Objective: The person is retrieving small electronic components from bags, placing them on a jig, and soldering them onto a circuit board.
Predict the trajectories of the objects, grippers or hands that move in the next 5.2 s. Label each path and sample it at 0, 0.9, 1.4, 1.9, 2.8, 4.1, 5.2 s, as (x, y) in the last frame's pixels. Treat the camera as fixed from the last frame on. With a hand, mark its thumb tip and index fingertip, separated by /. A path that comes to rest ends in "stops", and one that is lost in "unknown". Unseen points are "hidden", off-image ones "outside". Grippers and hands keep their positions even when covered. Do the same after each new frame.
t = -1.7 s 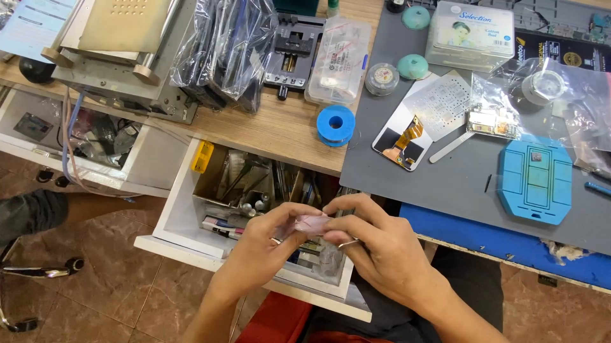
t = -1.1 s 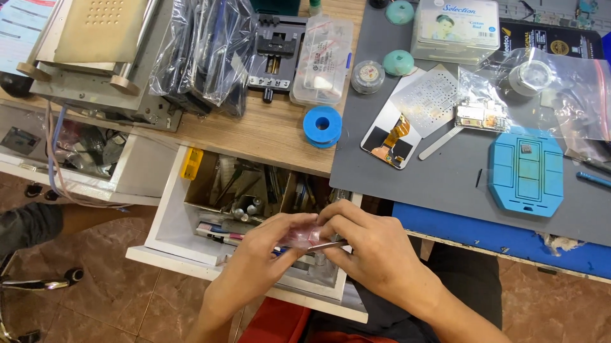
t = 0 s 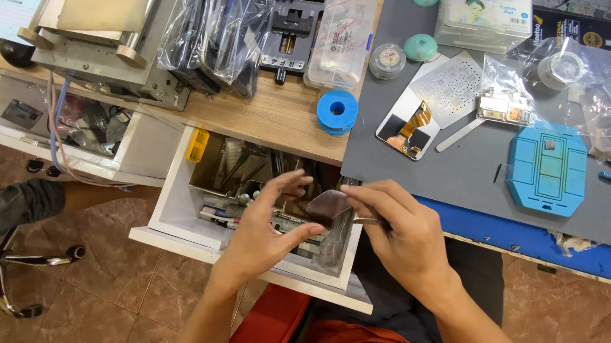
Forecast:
small clear plastic pouch: (327, 203) (315, 176) (548, 149) (534, 141) (541, 111) (540, 113) (552, 133)
metal tweezers: (368, 221) (413, 237) outside outside outside outside outside
white drawer with tools: (256, 210) (320, 177) (323, 139) stops
tiny square chip: (550, 146) (550, 146) (550, 146) (550, 146) (550, 146) (550, 146) (555, 134)
left hand: (321, 230)/(304, 171) (301, 174)/(319, 164) (543, 132)/(554, 134) (552, 140)/(528, 136) (547, 124)/(547, 87) (545, 127)/(549, 89) (554, 152)/(575, 100)
right hand: (354, 204)/(345, 187) (412, 241)/(406, 226) outside outside outside outside outside

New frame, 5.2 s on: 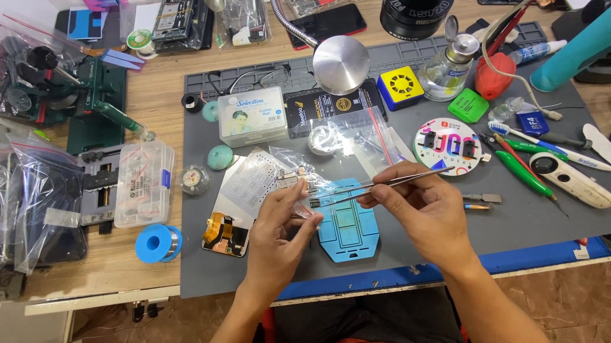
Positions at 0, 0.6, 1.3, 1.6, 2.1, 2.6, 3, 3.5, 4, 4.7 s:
small clear plastic pouch: (304, 208) (309, 222) (313, 222) (315, 221) (318, 222) (317, 224) (316, 227) (313, 215) (343, 237) hidden
metal tweezers: (380, 186) (370, 200) (373, 202) (375, 206) (381, 216) (436, 199) (354, 207) (360, 218) (398, 194) (453, 160)
tiny square chip: (314, 203) (302, 220) (309, 220) (311, 218) (319, 226) (327, 234) (329, 237) hidden hidden hidden
left hand: (317, 219)/(303, 180) (332, 232)/(275, 177) (324, 232)/(262, 175) (324, 233)/(269, 177) (328, 235)/(282, 178) (313, 234)/(284, 172) (311, 239)/(287, 179) (296, 223)/(294, 197) (327, 243)/(331, 236) (383, 174)/(381, 139)
right hand: (377, 190)/(377, 182) (361, 207)/(359, 199) (368, 209)/(368, 201) (362, 215)/(363, 206) (364, 223)/(365, 212) (418, 198)/(402, 202) (330, 223)/(337, 230) (337, 218)/(343, 228) (342, 247)/(334, 235) (445, 156)/(441, 149)

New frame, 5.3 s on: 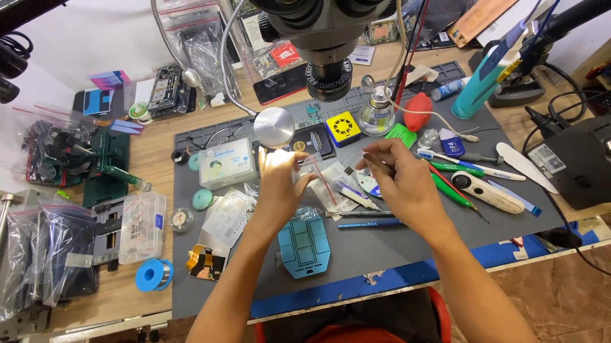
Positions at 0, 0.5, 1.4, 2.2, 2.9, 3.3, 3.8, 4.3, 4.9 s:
metal tweezers: (379, 164) (373, 180) hidden hidden hidden (393, 195) (370, 216) (368, 215) (378, 168)
zip bag with silver-shielded circuit board: (305, 181) (304, 192) (304, 190) (327, 218) (335, 208) (288, 164) hidden hidden hidden
left hand: (315, 178)/(306, 159) (268, 192)/(279, 183) (281, 196)/(268, 171) (304, 226)/(315, 224) (318, 212)/(322, 212) (290, 173)/(291, 175) (330, 102)/(331, 102) (337, 88)/(312, 65) (329, 133)/(323, 107)
right hand: (371, 161)/(367, 152) (335, 161)/(323, 157) (319, 180)/(314, 179) (346, 228)/(334, 194) (357, 223)/(354, 216) (377, 199)/(377, 181) (388, 222)/(380, 214) (394, 224)/(387, 215) (379, 176)/(368, 157)

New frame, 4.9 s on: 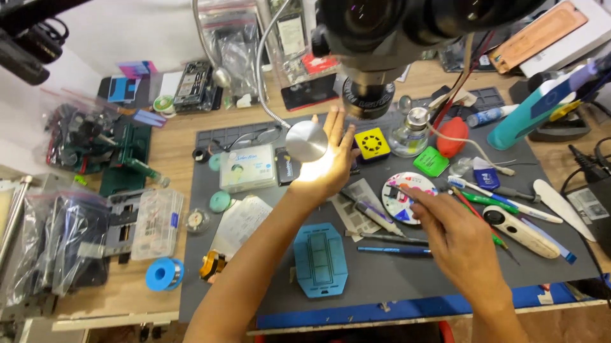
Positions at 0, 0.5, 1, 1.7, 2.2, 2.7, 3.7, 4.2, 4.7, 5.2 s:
metal tweezers: (409, 195) (387, 200) (384, 189) (383, 172) (392, 172) stops
short thin black strip: (287, 288) (287, 288) (292, 282) (284, 269) hidden hidden (297, 218) stops
flux syringe with metal plunger: (370, 212) (370, 212) (370, 212) (370, 212) (364, 212) (380, 208) (462, 198) stops
zip bag with black phone: (234, 52) (234, 52) (234, 52) (234, 52) (234, 52) (234, 52) (234, 52) (232, 63) (209, 71) (157, 99)
left hand: (357, 151)/(355, 123) (286, 257)/(290, 235) (295, 296)/(294, 259) (289, 285)/(275, 248) (283, 255)/(278, 241) (305, 231)/(304, 219) (183, 83)/(184, 76) (224, 52)/(216, 55) (189, 61)/(190, 68) (130, 86)/(132, 99)
right hand: (416, 210)/(405, 187) (391, 215)/(391, 205) (388, 205)/(392, 192) (390, 189)/(388, 175) (375, 223)/(375, 213) (385, 215)/(394, 204) (375, 260)/(374, 259) unknown

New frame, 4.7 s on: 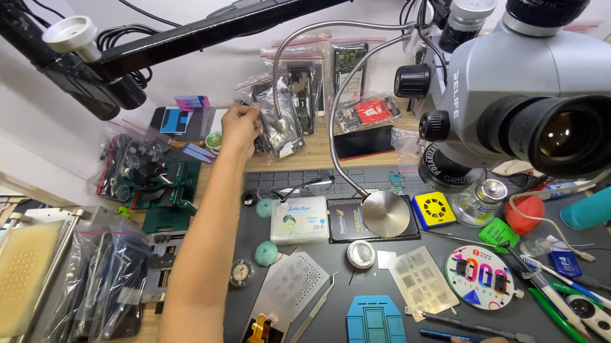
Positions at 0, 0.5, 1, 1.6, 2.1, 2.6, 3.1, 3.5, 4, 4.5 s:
zip bag with black phone: (275, 116) (236, 147) (232, 194) (375, 327) (368, 340) (380, 339) (363, 334) (359, 329) (355, 321) (302, 307)
left hand: (256, 105)/(255, 110) (210, 133)/(209, 145) (186, 182)/(183, 194) outside/(344, 316) outside/(338, 311) outside/(351, 322) outside/(332, 317) outside/(322, 317) (354, 342)/(319, 314) outside/(262, 300)
right hand: (476, 338)/(469, 331) outside/(459, 339) outside outside outside (421, 324)/outside outside/(428, 329) outside/(399, 335) (390, 330)/(399, 326) (598, 287)/(590, 278)

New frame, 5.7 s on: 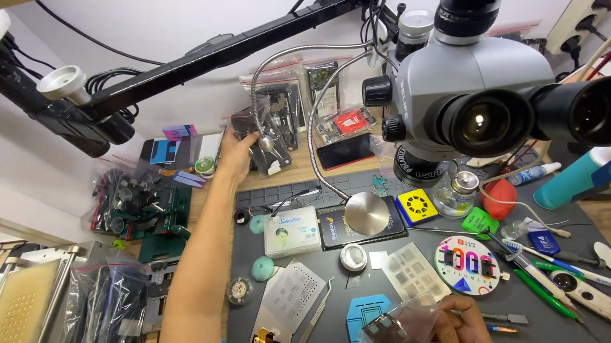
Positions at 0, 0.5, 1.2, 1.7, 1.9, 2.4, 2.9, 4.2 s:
zip bag with black phone: (262, 139) (233, 154) outside outside outside outside outside (190, 209)
clear bag with dark circuit board: hidden (401, 335) outside outside outside outside outside outside
left hand: (256, 132)/(250, 125) (204, 131)/(207, 127) (174, 311)/(195, 297) (220, 327)/(237, 304) (218, 331)/(234, 319) outside outside (157, 171)/(163, 185)

